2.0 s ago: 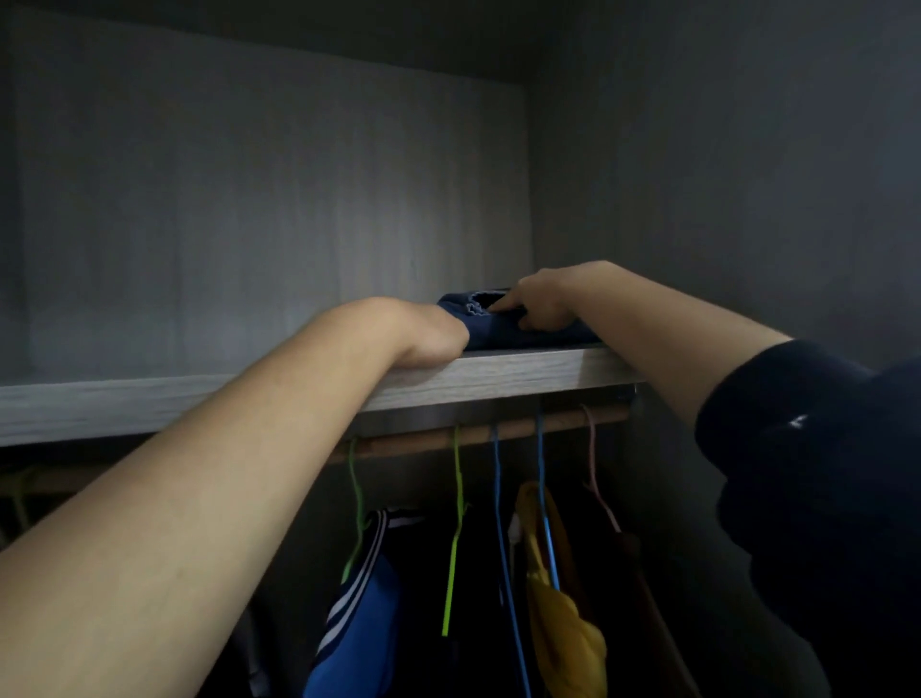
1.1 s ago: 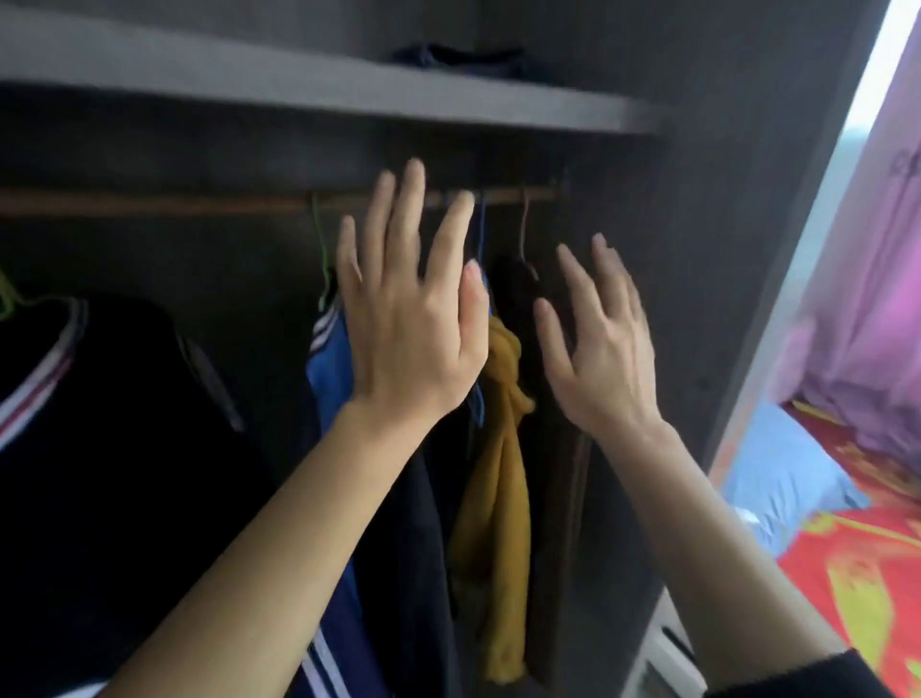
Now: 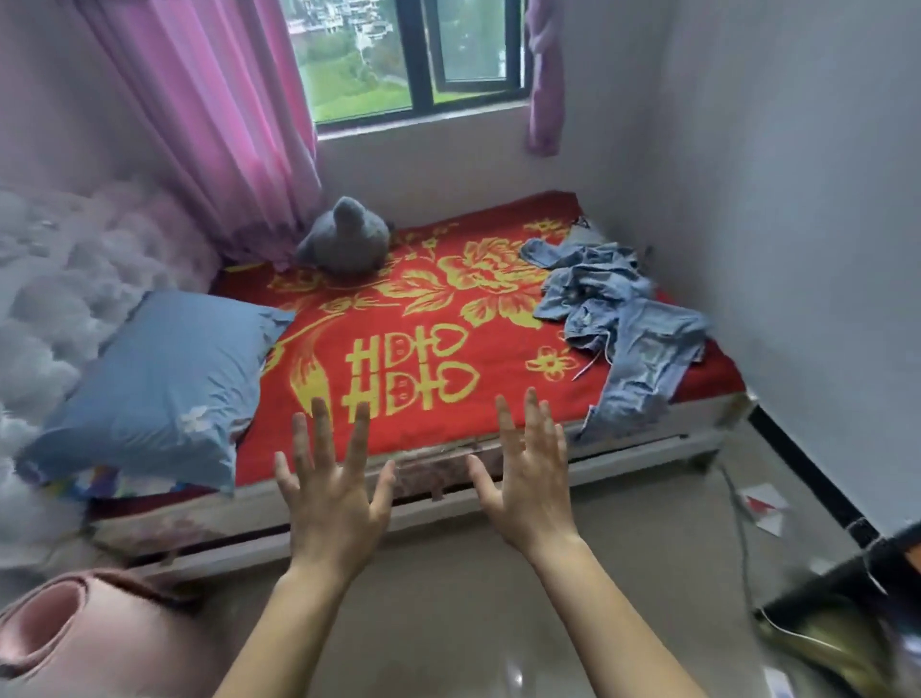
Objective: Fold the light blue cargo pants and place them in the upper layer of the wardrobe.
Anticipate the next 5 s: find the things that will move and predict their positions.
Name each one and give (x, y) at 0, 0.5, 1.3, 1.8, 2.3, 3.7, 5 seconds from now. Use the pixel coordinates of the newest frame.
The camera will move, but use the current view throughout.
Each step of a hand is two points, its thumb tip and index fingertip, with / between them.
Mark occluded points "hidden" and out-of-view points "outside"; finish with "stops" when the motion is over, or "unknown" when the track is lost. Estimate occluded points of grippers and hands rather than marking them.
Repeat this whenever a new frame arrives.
light blue cargo pants: (587, 288) (587, 288) (587, 288) (599, 319) (586, 300) (451, 216) (472, 325)
left hand: (393, 470)/(361, 406) (509, 360)/(493, 314) (601, 311)/(595, 297) (575, 345)/(577, 339) (559, 319)/(558, 316) (422, 91)/(421, 103) (426, 381)/(417, 383)
right hand: (470, 459)/(506, 395) (572, 358)/(599, 315) (639, 322)/(648, 312) (603, 341)/(609, 336) (594, 328)/(592, 328) (456, 213)/(462, 192) (514, 345)/(524, 346)

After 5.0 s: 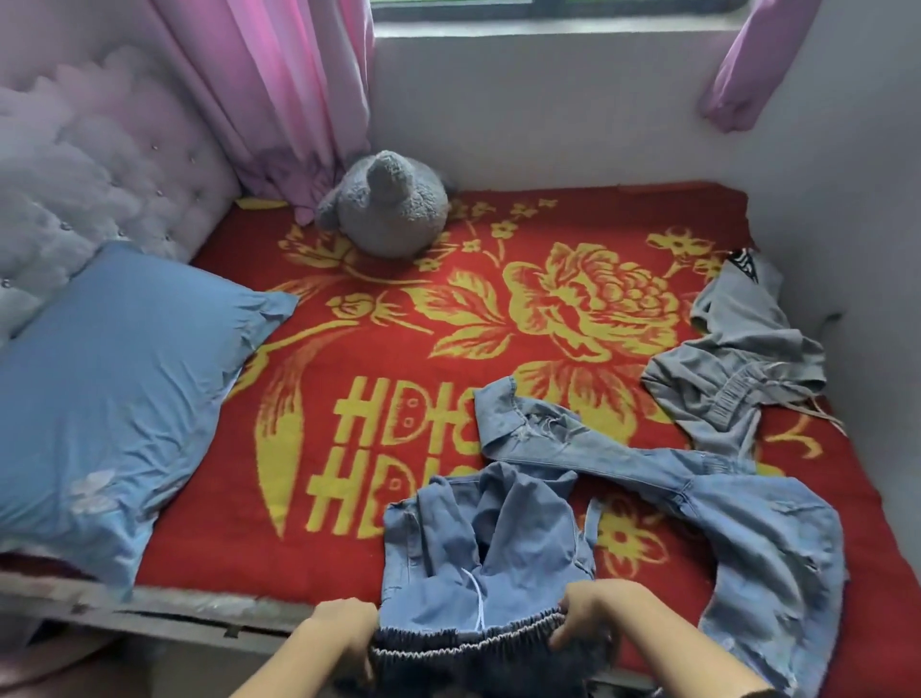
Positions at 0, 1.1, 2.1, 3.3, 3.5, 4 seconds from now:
light blue cargo pants: (486, 568) (368, 95) (366, 438) (386, 489) (386, 484) (379, 479)
left hand: (365, 675)/(359, 638) (139, 7)/outside (253, 593)/(271, 571) (317, 609)/(340, 569) (326, 568)/(329, 561) (317, 455)/(302, 454)
right hand: (554, 644)/(573, 639) (469, 20)/outside (428, 605)/(420, 571) (415, 630)/(432, 603) (417, 614)/(435, 606) (284, 552)/(298, 554)

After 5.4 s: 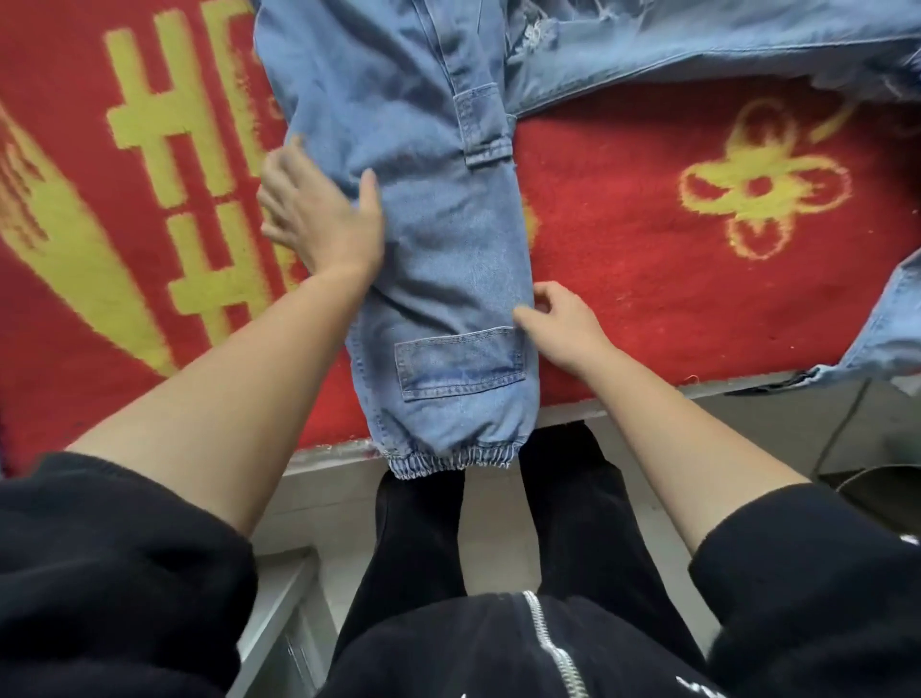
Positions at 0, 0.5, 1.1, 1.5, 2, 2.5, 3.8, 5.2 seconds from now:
light blue cargo pants: (432, 223) (403, 238) (392, 226) (414, 202) (403, 128) (391, 59) (383, 9) (387, 47)
left hand: (369, 174)/(296, 142) (369, 292)/(355, 294) (323, 205)/(297, 214) (345, 198)/(340, 195) (288, 2)/(265, 19) outside outside outside
right hand: (512, 312)/(516, 299) (475, 348)/(481, 368) (457, 189)/(491, 181) (516, 193)/(528, 198) outside outside outside outside

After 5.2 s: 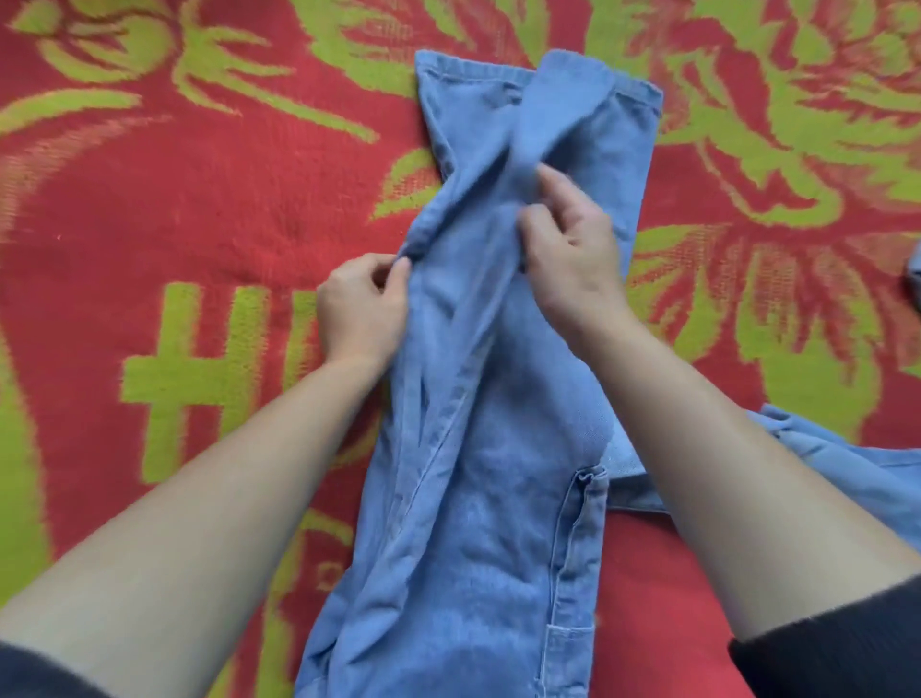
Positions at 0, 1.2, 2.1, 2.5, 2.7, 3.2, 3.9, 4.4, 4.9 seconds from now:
light blue cargo pants: (489, 417) (472, 467) (458, 646) outside outside outside outside outside outside
left hand: (399, 257)/(399, 258) (394, 261)/(388, 274) outside outside outside outside outside outside outside
right hand: (512, 203)/(494, 184) (518, 445)/(576, 389) outside outside outside outside outside outside outside

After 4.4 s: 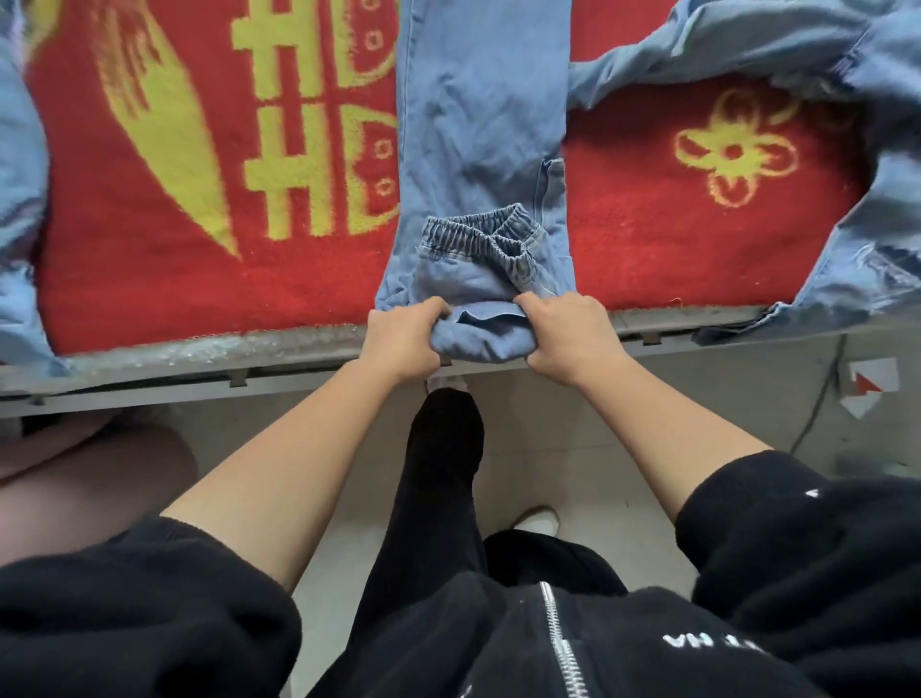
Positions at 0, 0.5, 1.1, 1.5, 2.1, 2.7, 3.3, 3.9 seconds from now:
light blue cargo pants: (482, 230) (512, 289) (495, 204) (496, 203) (494, 200) (499, 67) (504, 88) (501, 108)
left hand: (430, 346)/(448, 310) (444, 413)/(451, 391) (462, 262)/(453, 222) (469, 243)/(462, 211) (454, 204)/(464, 193) (395, 30)/(377, 46) (470, 72)/(458, 37) (452, 80)/(455, 51)
right hand: (536, 345)/(528, 310) (574, 381)/(563, 359) (516, 263)/(530, 210) (512, 244)/(522, 220) (516, 311)/(493, 247) (498, 33)/outside (517, 35)/(535, 38) (533, 69)/(542, 39)

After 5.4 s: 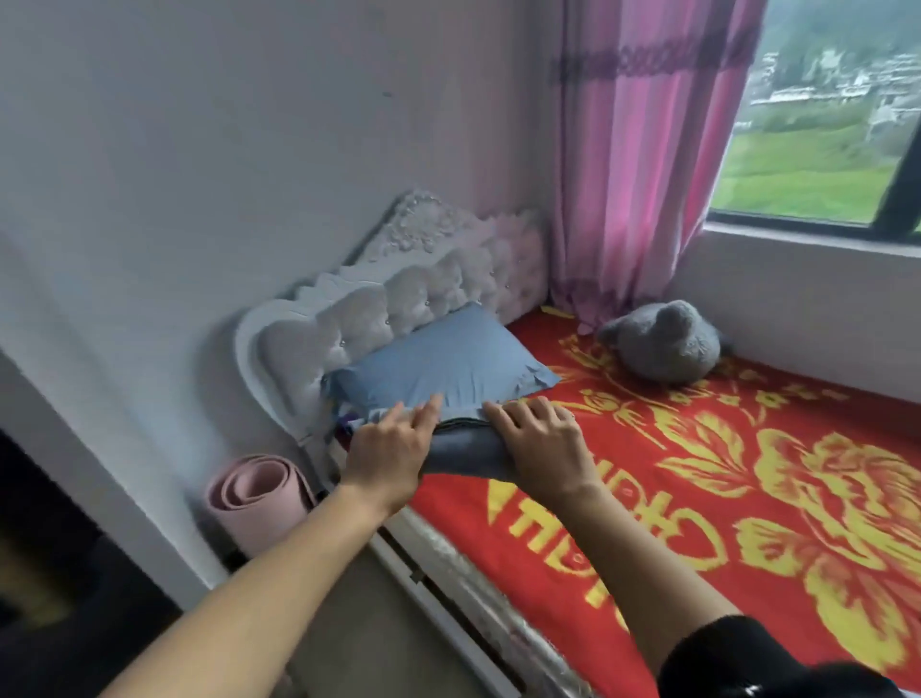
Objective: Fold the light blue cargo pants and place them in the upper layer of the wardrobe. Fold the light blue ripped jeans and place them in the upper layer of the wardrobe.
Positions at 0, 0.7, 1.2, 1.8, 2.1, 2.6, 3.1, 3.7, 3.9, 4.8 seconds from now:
light blue cargo pants: (463, 448) outside hidden outside outside outside outside hidden hidden hidden
left hand: (399, 479)/(429, 410) outside unknown
right hand: (513, 451)/(495, 414) outside outside outside outside outside outside (223, 650)/(286, 590) outside outside

